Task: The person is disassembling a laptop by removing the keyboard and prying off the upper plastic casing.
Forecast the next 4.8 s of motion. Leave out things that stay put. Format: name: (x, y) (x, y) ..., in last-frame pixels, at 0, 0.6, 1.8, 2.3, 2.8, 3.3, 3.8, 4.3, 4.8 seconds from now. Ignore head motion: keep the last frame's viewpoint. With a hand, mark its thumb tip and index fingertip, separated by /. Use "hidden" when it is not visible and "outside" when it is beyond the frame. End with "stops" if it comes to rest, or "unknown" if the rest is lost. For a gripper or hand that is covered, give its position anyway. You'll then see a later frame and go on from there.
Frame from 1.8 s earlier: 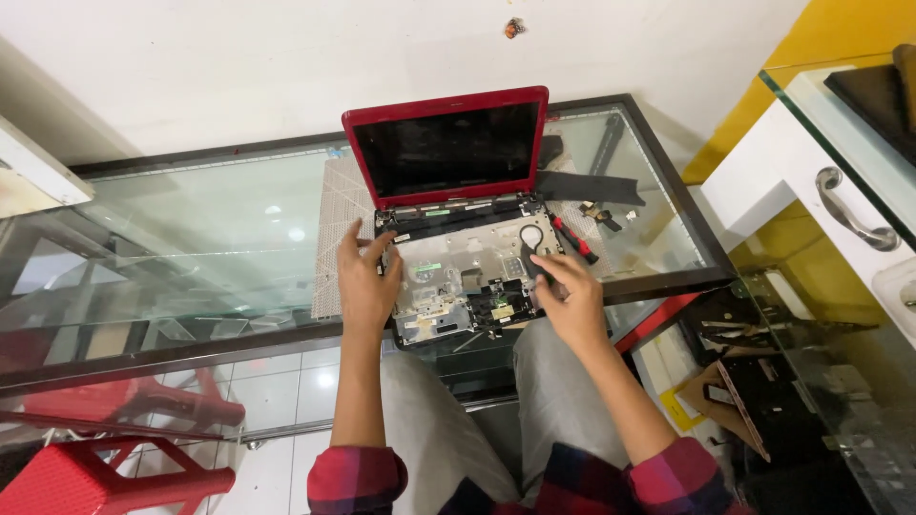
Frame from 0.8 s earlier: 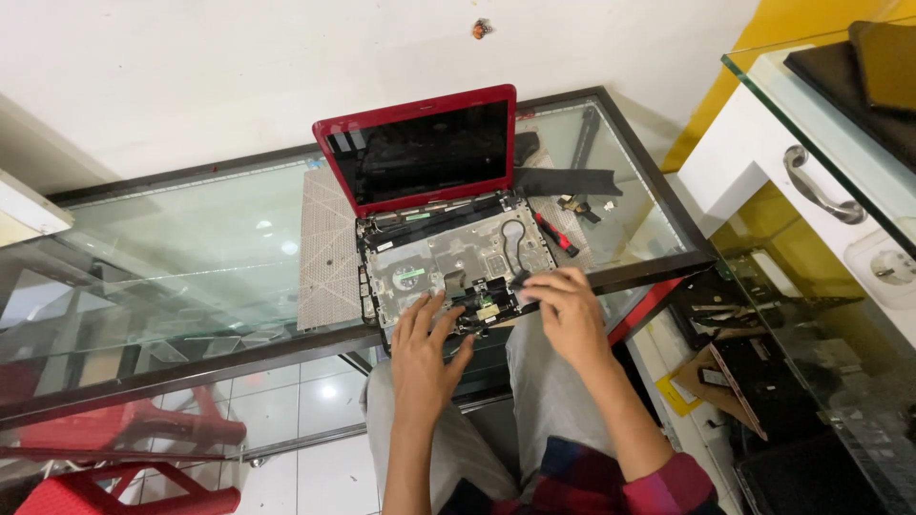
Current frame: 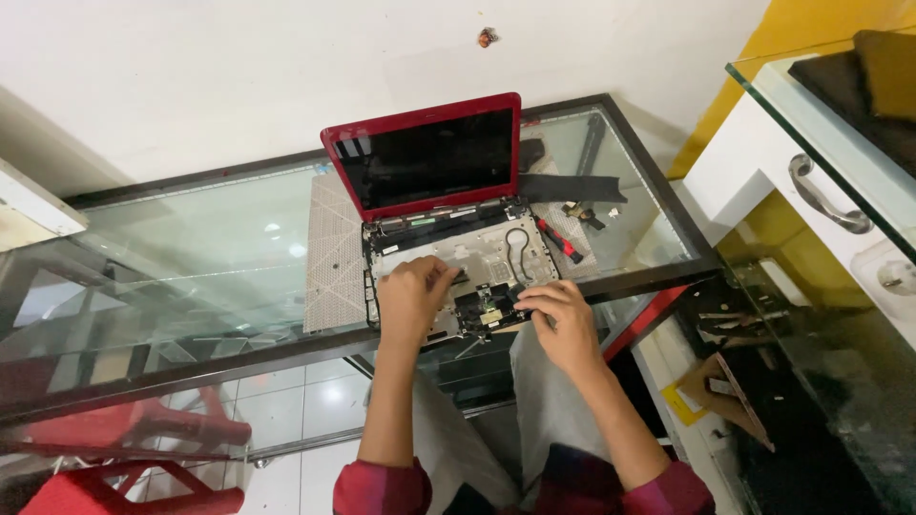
small black sandpaper piece: (521, 298) (466, 279) (463, 271) (459, 273) (461, 272) (468, 258) (473, 263) (464, 261) (460, 261)
right hand: (540, 306)/(517, 308) (494, 290)/(468, 285) (482, 285)/(465, 287) (472, 278)/(452, 278) (462, 283)/(461, 278) (468, 254)/(461, 242) (471, 263)/(464, 254) (471, 260)/(466, 266) (462, 276)/(462, 282)

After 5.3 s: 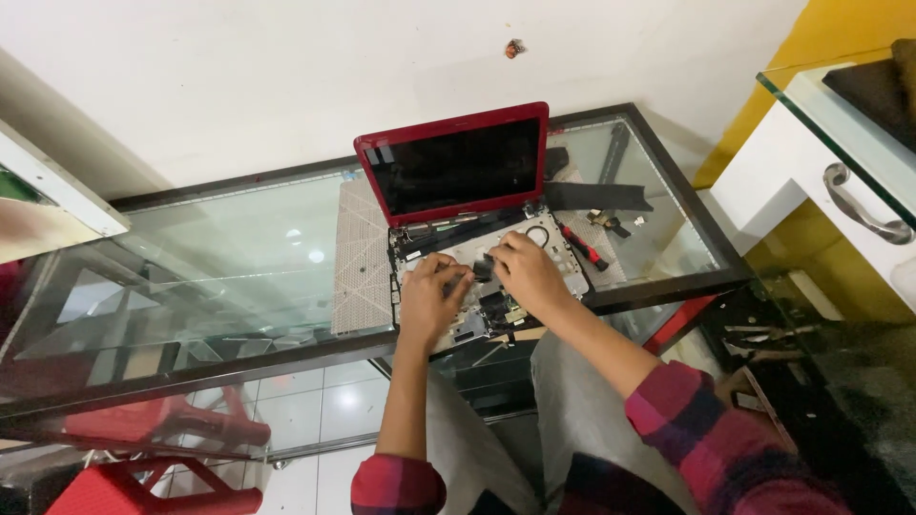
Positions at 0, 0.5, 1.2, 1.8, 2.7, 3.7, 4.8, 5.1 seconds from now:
small black sandpaper piece: (484, 267) (496, 265) (535, 246) (552, 246) (563, 275) (556, 234) (599, 255) (602, 254)
left hand: (472, 278)/(470, 279) (472, 276)/(470, 277) (472, 281)/(471, 283) (479, 285)/(468, 286) (479, 286)/(467, 288) (478, 286)/(466, 288) (509, 341)/(508, 299) (507, 323)/(508, 290)
right hand: (496, 256)/(492, 260) (507, 263)/(502, 264) (527, 247)/(523, 249) (545, 243)/(541, 241) (566, 283)/(555, 277) (555, 233)/(550, 231) (591, 247)/(585, 238) (598, 242)/(592, 233)

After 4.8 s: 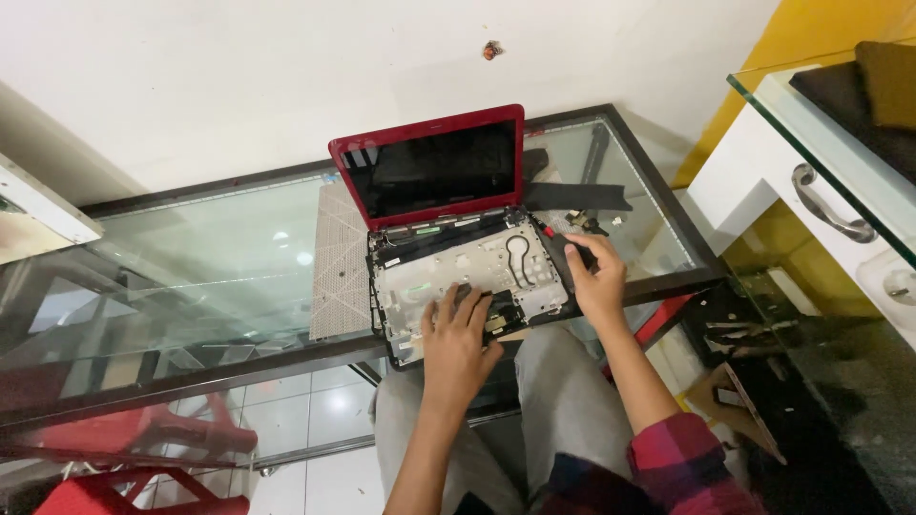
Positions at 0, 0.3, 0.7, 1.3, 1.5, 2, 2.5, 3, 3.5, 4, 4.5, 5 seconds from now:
silver laptop keyboard casing: (467, 286) (469, 277) (443, 234) (390, 232) (407, 242) (464, 269) (459, 282) (476, 274) (481, 273) (481, 272) (472, 280) (403, 278)
small black sandpaper piece: (578, 255) (581, 254) (579, 253) (574, 253) (576, 254) (537, 272) (540, 262) (589, 275) (473, 310) (461, 322) (575, 265) (563, 265)
left hand: (490, 342)/(489, 299) (488, 323)/(488, 291) (422, 280)/(422, 272) (341, 318)/(335, 319) (348, 317)/(343, 316) (387, 312)/(378, 312) (428, 294)/(368, 290) (447, 301)/(426, 314) (445, 315)/(431, 323) (450, 327)/(440, 325) (434, 319)/(422, 336) (334, 337)/(311, 350)
right hand: (570, 246)/(564, 237) (577, 241)/(571, 233) (576, 245)/(570, 234) (574, 244)/(565, 236) (573, 246)/(567, 239) (540, 271)/(531, 264) (528, 253)/(517, 242) (601, 270)/(609, 259) (465, 336)/(467, 313) (458, 335)/(452, 326) (578, 274)/(568, 265) (575, 271)/(576, 258)

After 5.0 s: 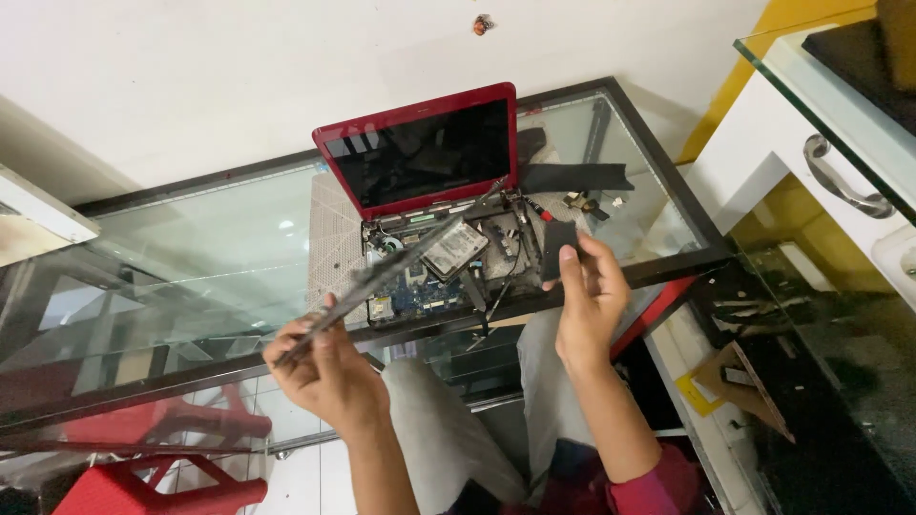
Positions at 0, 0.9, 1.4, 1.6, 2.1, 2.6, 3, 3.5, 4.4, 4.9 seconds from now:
silver laptop keyboard casing: (392, 269) (455, 272) (462, 271) (461, 268) (469, 268) (465, 279) (468, 270) (457, 272) (385, 229) (344, 222)
small black sandpaper piece: (558, 249) (560, 251) (563, 244) (469, 263) (454, 271) (609, 216) (561, 255) (556, 252) (502, 271) (474, 301)
left hand: (322, 331)/(300, 346) (379, 303)/(322, 286) (394, 308)/(376, 307) (398, 311)/(381, 311) (396, 312)/(380, 313) (392, 315)/(373, 316) (389, 309)/(371, 310) (371, 317)/(348, 319) (362, 312)/(341, 292) (350, 311)/(334, 295)
right hand: (571, 255)/(572, 242) (555, 250)/(561, 240) (553, 246)/(562, 237) (473, 283)/(472, 270) (470, 286)/(454, 281) (623, 223)/(627, 214) (560, 246)/(568, 235) (556, 249)/(560, 236) (511, 272)/(508, 253) (473, 305)/(471, 288)

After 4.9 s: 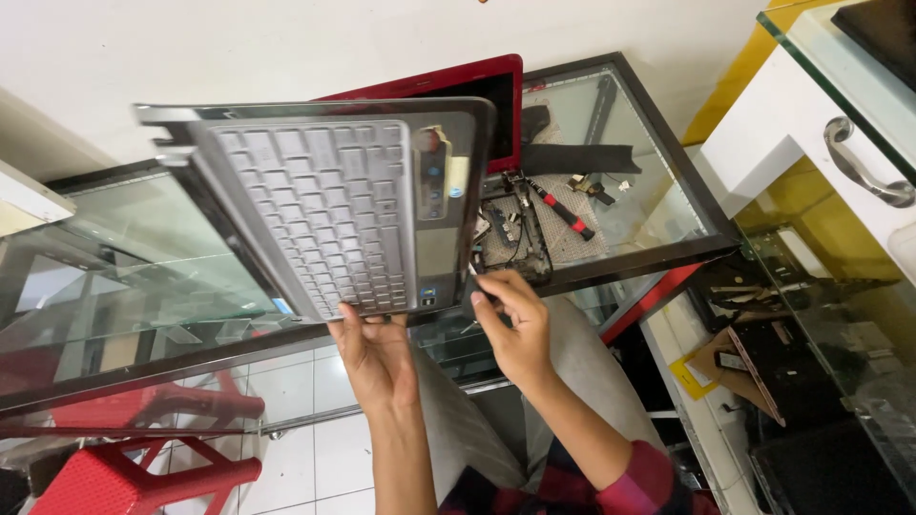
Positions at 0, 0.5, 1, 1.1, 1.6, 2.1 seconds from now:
silver laptop keyboard casing: (336, 207) (245, 222) (235, 241) (248, 251) (277, 262) (284, 253)
small black sandpaper piece: (474, 292) (506, 264) (516, 261) stops
left hand: (343, 303)/(326, 286) (256, 321)/(264, 310) (239, 327)/(255, 316) (243, 328)/(256, 320) (256, 321)/(267, 317) (273, 318)/(258, 311)
right hand: (473, 296)/(470, 278) (514, 267)/(516, 252) (522, 266)/(526, 252) stops

